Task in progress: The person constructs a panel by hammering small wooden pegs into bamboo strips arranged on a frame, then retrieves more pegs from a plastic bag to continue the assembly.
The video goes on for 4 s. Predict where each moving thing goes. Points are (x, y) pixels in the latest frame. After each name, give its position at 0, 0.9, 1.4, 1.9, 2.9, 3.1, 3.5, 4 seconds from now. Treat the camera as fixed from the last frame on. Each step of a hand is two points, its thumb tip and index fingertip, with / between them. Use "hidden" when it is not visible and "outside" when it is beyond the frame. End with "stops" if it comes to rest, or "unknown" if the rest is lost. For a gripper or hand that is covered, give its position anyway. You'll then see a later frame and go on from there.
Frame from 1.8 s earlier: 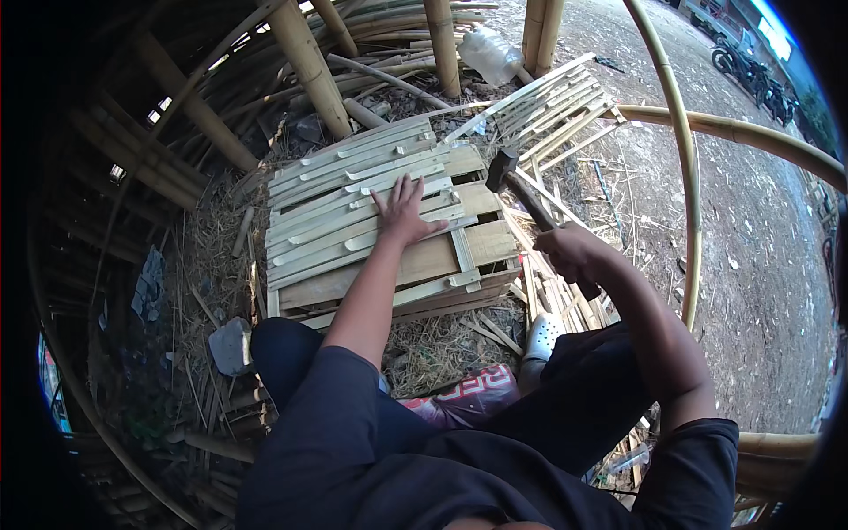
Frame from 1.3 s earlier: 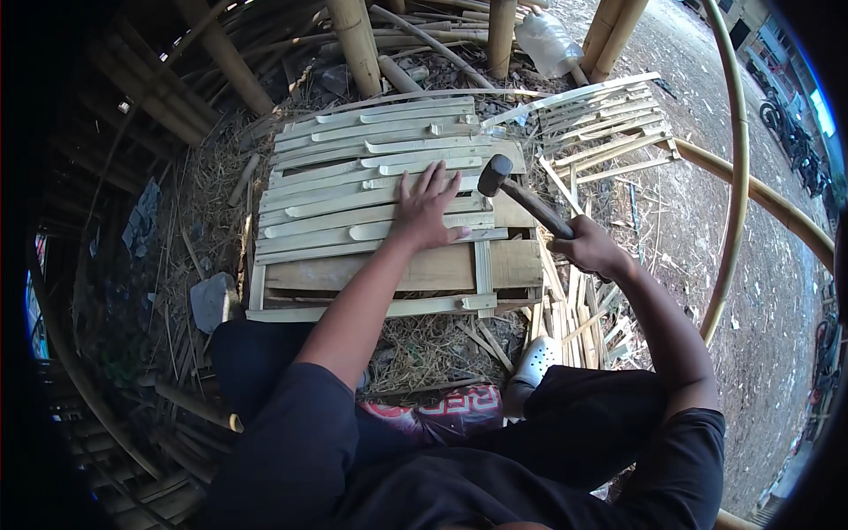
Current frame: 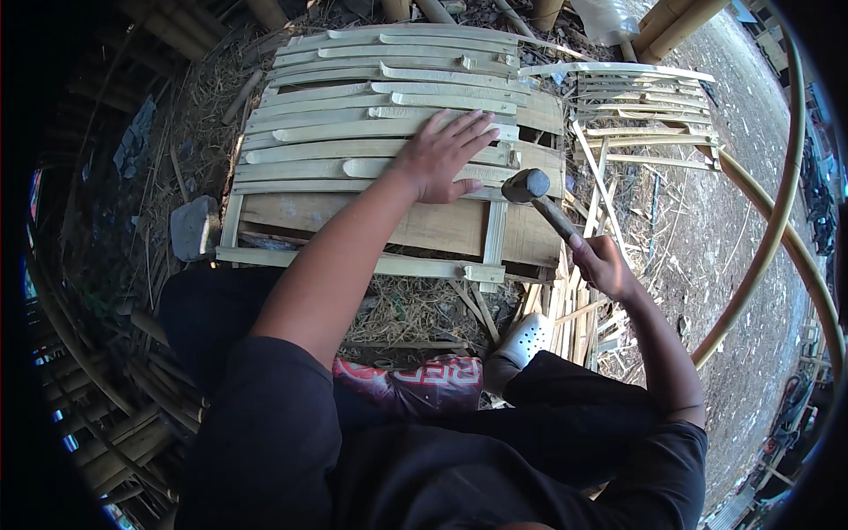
hammer with dark metal head and wooden handle: (546, 207) (547, 205) (545, 206) (590, 215) (548, 207) (551, 203) (552, 202) (543, 209)
right hand: (565, 243)/(583, 273) (571, 233)/(589, 270) (571, 234)/(592, 271) (601, 244)/(598, 275) (572, 236)/(590, 274) (574, 233)/(588, 273) (573, 237)/(591, 275) (568, 239)/(586, 277)

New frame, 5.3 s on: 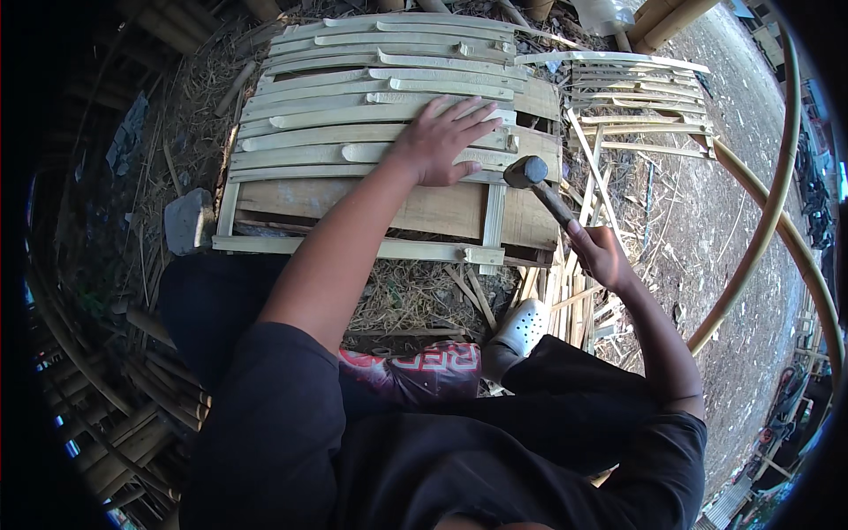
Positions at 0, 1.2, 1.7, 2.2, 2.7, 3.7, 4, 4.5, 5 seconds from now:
hammer with dark metal head and wooden handle: (546, 193) (583, 196) (552, 192) (565, 196) (557, 190) (554, 187) (545, 192) stops
right hand: (568, 221)/(584, 257) (596, 226)/(596, 262) (574, 222)/(584, 262) (584, 227)/(587, 261) (579, 223)/(589, 259) (576, 220)/(588, 262) stops

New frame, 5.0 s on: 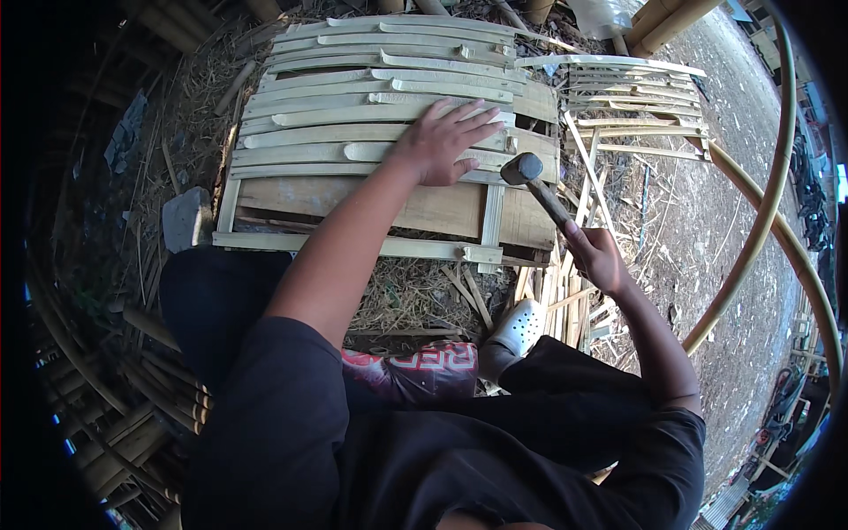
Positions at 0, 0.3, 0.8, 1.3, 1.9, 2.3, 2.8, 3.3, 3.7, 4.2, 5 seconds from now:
hammer with dark metal head and wooden handle: (542, 191) (564, 187) (544, 191) (588, 193) (539, 196) (608, 211) (552, 181) (649, 216) (614, 237) (621, 234) (604, 229)
right hand: (566, 221)/(579, 262) (584, 224)/(587, 262) (569, 222)/(581, 266) (589, 232)/(583, 266) (562, 227)/(579, 266) (592, 235)/(588, 267) (584, 217)/(599, 261) (638, 251)/(625, 297) (599, 218)/(599, 248) (608, 208)/(605, 246) (589, 209)/(588, 245)

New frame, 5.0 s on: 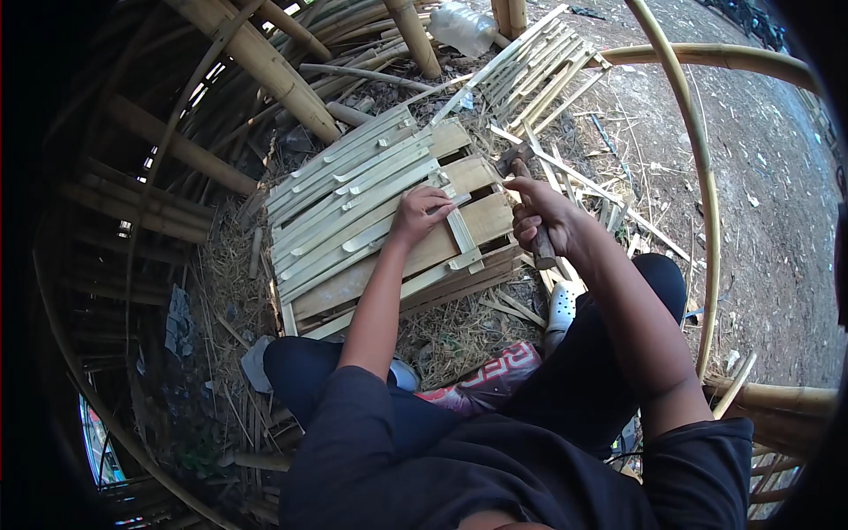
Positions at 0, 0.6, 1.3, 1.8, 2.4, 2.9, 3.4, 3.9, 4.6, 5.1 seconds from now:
hammer with dark metal head and wooden handle: (525, 184) (487, 202) (484, 207) (483, 210) (484, 208) (483, 208) (483, 210) (486, 198) (516, 239) (516, 229)
left hand: (452, 209)/(448, 203) (455, 209)/(449, 202) (454, 209)/(449, 200) (455, 208)/(450, 204) (459, 214)/(450, 208) (455, 210)/(450, 205) (454, 208)/(451, 202) (434, 196)/(436, 178) (425, 195)/(419, 168) (426, 195)/(419, 168)
right hand: (504, 180)/(522, 203) (490, 210)/(499, 245) (489, 221)/(509, 257) (489, 231)/(516, 267) (492, 228)/(519, 267) (492, 232)/(521, 267) (492, 233)/(520, 268) (499, 219)/(537, 245) (552, 199)/(550, 199) (541, 182)/(545, 188)

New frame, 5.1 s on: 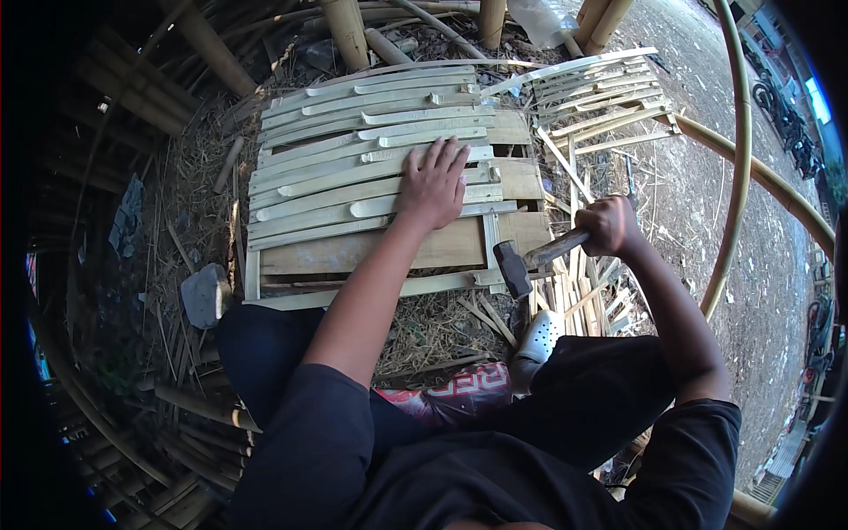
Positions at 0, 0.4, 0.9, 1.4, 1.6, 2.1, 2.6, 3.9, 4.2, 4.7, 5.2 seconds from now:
hammer with dark metal head and wooden handle: (542, 254) (535, 249) (540, 256) (530, 227) (538, 260) (531, 225) (548, 244) (537, 216) (552, 243) (534, 221) (532, 215)
right hand: (588, 220)/(590, 228) (586, 220)/(588, 230) (583, 220)/(588, 228) (580, 217)/(583, 222) (579, 220)/(583, 226) (582, 215)/(586, 219) (584, 203)/(591, 213) (591, 192)/(592, 201) (589, 205)/(592, 208) (585, 204)/(588, 206) (589, 200)/(588, 198)

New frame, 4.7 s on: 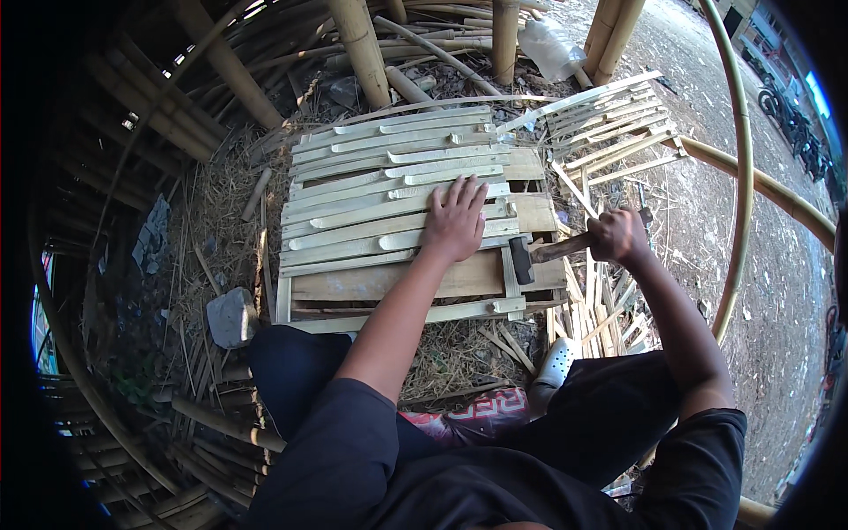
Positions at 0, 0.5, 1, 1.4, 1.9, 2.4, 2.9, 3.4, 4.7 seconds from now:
hammer with dark metal head and wooden handle: (551, 252) (549, 246) (563, 208) (569, 203) (573, 215) (532, 228) stops
left hand: (480, 214)/(483, 183) (481, 213)/(482, 182) (499, 243)/(509, 219) (500, 243)/(509, 229) (498, 246)/(507, 225) (498, 245)/(504, 215) (491, 238)/(504, 214) (480, 218)/(490, 193) (484, 218)/(496, 194)
right hand: (598, 233)/(601, 235) (601, 229)/(601, 227) (610, 212)/(613, 222) (611, 248)/(615, 246) (569, 263)/(572, 278) (535, 273)/(539, 273) (520, 281)/(545, 267) (497, 265)/(491, 245) (512, 253)/(506, 247)

